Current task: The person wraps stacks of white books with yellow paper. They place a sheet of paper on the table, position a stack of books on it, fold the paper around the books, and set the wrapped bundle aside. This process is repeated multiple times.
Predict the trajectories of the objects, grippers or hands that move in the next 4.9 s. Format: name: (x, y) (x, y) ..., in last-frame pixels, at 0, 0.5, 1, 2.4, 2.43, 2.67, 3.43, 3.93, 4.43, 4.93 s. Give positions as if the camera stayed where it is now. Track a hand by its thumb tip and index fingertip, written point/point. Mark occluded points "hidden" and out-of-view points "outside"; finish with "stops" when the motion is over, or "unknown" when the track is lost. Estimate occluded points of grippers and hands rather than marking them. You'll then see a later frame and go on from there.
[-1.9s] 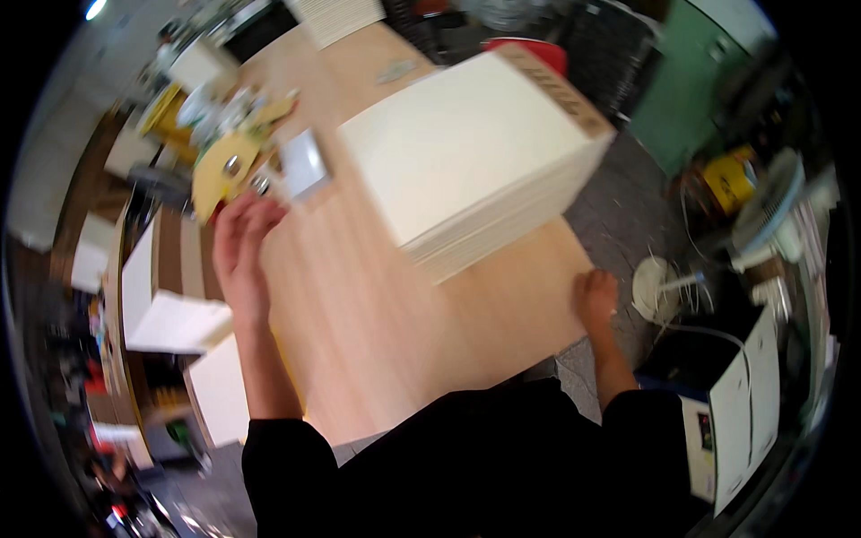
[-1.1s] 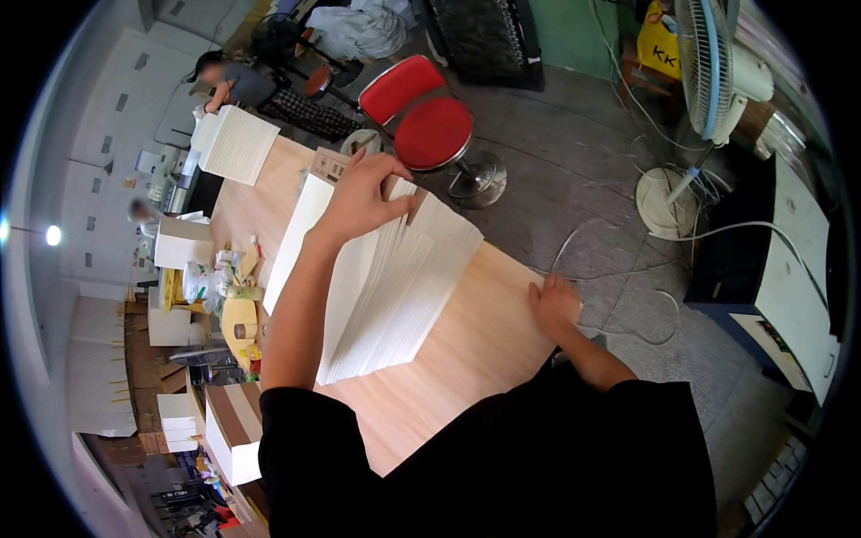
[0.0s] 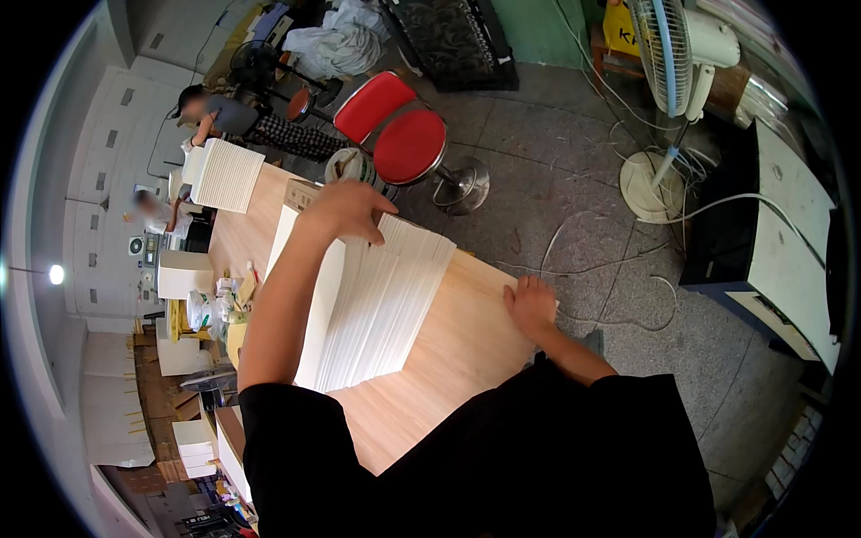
stack of white books with brown header strip: (315, 278) (311, 291) (318, 295) (409, 454) (404, 452) (371, 462) (406, 484) (414, 479) (403, 491) (393, 478)
left hand: (373, 239)/(388, 215) (380, 272)/(397, 252) (272, 324)/(266, 324) (395, 473)/(405, 463) (391, 472)/(400, 462) (384, 499)/(368, 478) (403, 496)/(386, 484) (378, 484)/(389, 465) (405, 499)/(379, 489) (413, 493)/(384, 484)
right hand: (508, 291)/(523, 288) (509, 288)/(524, 286) (368, 227)/(363, 207) (437, 401)/(442, 389) (431, 400)/(437, 386) (432, 423)/(425, 395) (457, 424)/(440, 416) (431, 381)/(432, 382) (467, 420)/(433, 397) (465, 418)/(443, 404)

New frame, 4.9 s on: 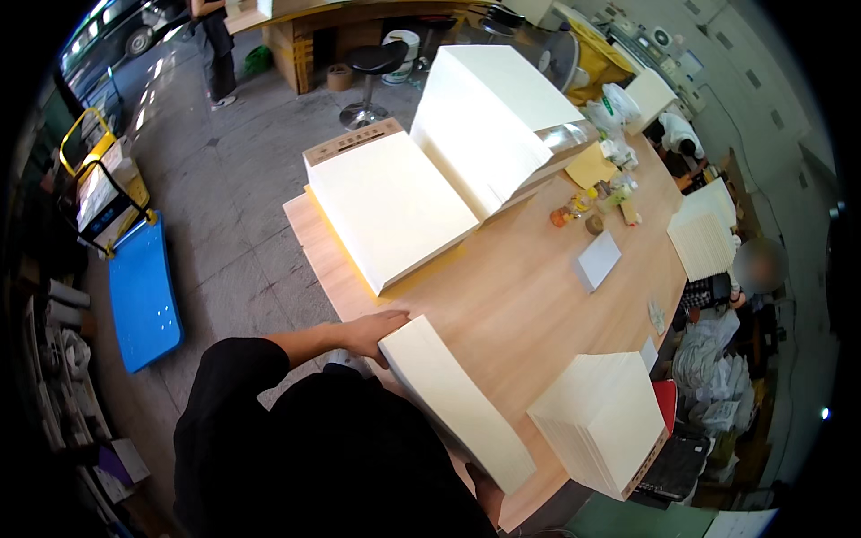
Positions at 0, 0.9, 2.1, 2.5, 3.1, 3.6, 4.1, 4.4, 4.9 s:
stack of white books with brown header strip: (451, 403) (399, 185) (388, 180) (394, 185) stops
left hand: (387, 365)/(411, 327) (387, 121)/(385, 143) (313, 150)/(337, 157) (305, 164)/(319, 163) (371, 205)/(373, 190) (612, 492)/(629, 493) (620, 487)/(629, 482) (617, 486)/(623, 484) (611, 483)/(611, 482)
right hand: (467, 466)/(487, 450) (478, 257)/(473, 252) (491, 256)/(481, 260) (484, 261)/(467, 259) (510, 508)/(517, 513) (514, 505)/(508, 509) stops

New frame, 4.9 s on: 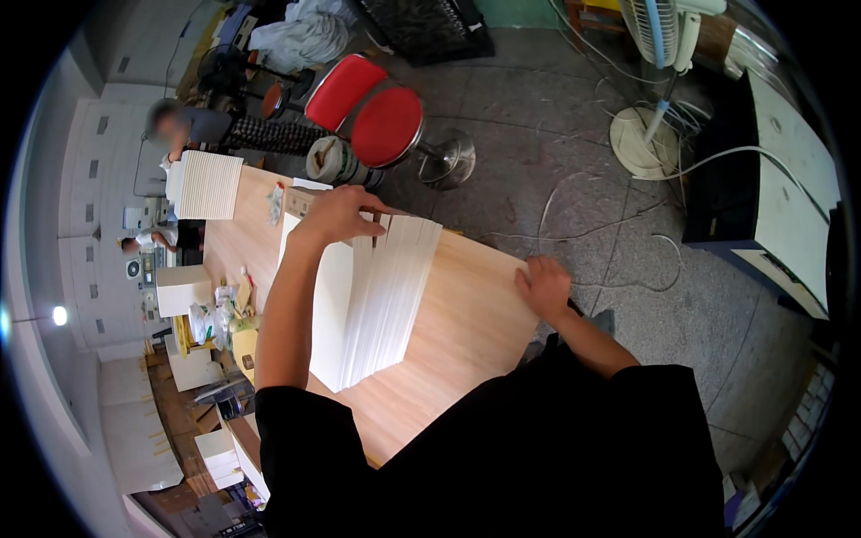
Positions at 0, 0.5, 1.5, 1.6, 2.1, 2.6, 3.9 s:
stack of white books with brown header strip: (326, 285) (319, 287) (389, 286) (394, 289) (391, 404) (431, 399) (469, 398)
left hand: (377, 234)/(384, 215) (389, 268)/(400, 239) (419, 383)/(452, 372) (442, 404)/(462, 393) (394, 462)/(344, 456) (427, 459)/(392, 446) (432, 468)/(413, 457)
right hand: (521, 273)/(531, 267) (522, 272)/(531, 265) (404, 288)/(404, 265) (397, 262)/(403, 242) (385, 446)/(346, 418) (438, 423)/(395, 402) (493, 380)/(474, 367)

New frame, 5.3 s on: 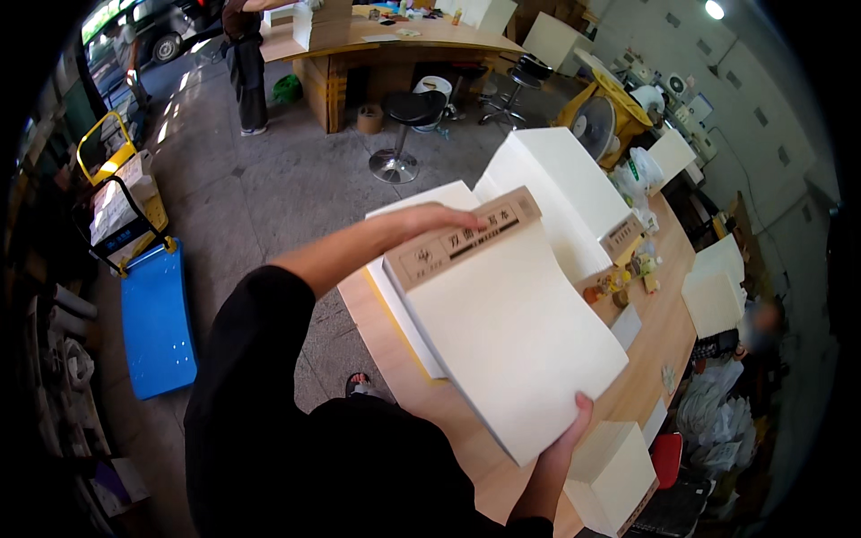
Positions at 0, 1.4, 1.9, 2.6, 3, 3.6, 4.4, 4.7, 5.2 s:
stack of white books with brown header strip: (509, 323) (459, 257) (468, 257) (487, 272) stops
stack of white books with brown header strip: (619, 477) (619, 477) (619, 477) (619, 477) (619, 477) (631, 495) (629, 502) (628, 494) (629, 487)
left hand: (486, 223)/(486, 238) (361, 203)/(382, 219) (357, 199)/(377, 201) (324, 239)/(333, 241) (560, 487)/(572, 479) (613, 520)/(620, 519) (610, 523)/(612, 526) (606, 518)/(605, 521) (603, 512)/(603, 517)
right hand: (580, 396)/(568, 372) (553, 333)/(533, 323) (583, 331)/(569, 320) (537, 393)/(531, 387) outside outside stops

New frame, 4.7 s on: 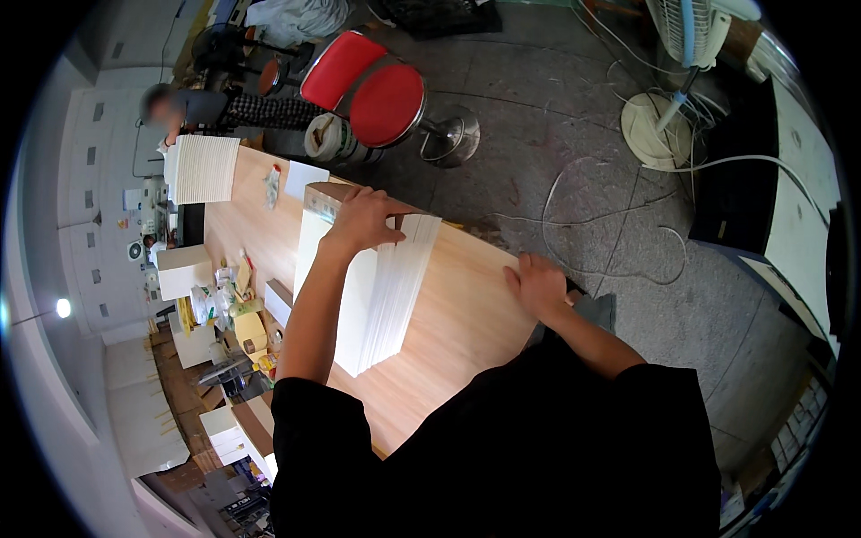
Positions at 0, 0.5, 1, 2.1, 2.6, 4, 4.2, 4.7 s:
stack of white books with brown header strip: (336, 280) (332, 277) (345, 286) (470, 398) (427, 410) (461, 433) (441, 446) (445, 445)
left hand: (395, 238)/(406, 212) (396, 242)/(408, 212) (427, 304)/(440, 281) (442, 456)/(445, 442) (403, 465)/(412, 451) (389, 460)/(397, 439) (393, 461)/(402, 442) (429, 474)/(409, 466)
right hand: (509, 272)/(525, 266) (508, 273)/(524, 266) (509, 270)/(523, 259) (510, 374)/(514, 342) (429, 387)/(428, 364) (435, 361)/(433, 365) (388, 409)/(386, 385) (461, 445)/(434, 430)

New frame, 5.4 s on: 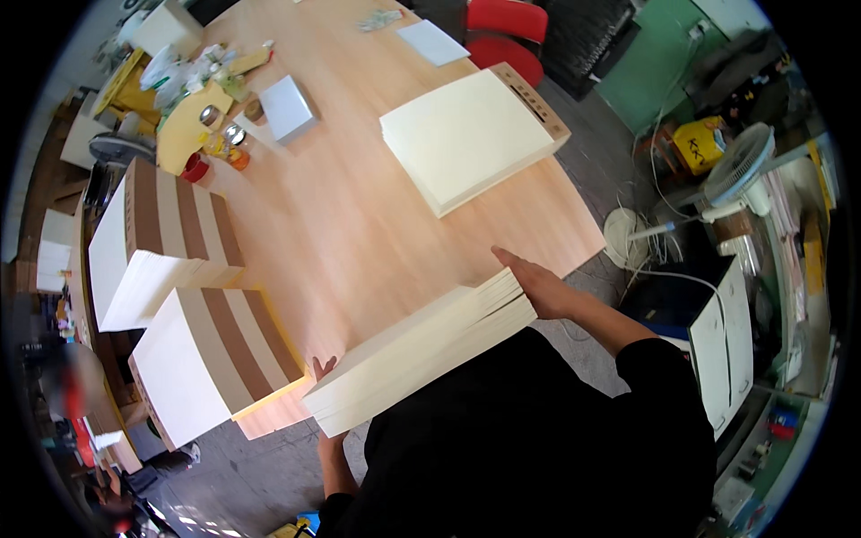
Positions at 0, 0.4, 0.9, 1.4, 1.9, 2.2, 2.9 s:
stack of white books with brown header strip: (420, 352) (429, 332) (285, 340) (169, 377) (173, 377) (178, 378) (189, 368)
left hand: (354, 387)/(320, 359) (366, 383)/(350, 366) (239, 434)/(228, 395) (111, 408)/(130, 383) (120, 403)/(144, 387) (153, 440)/(157, 412) (180, 448)/(179, 428)
right hand: (507, 304)/(499, 251) (507, 297)/(495, 276) (457, 263)/(421, 226) (192, 304)/(199, 295) (195, 307)/(202, 303) (215, 266)/(227, 275) (199, 232)/(193, 249)

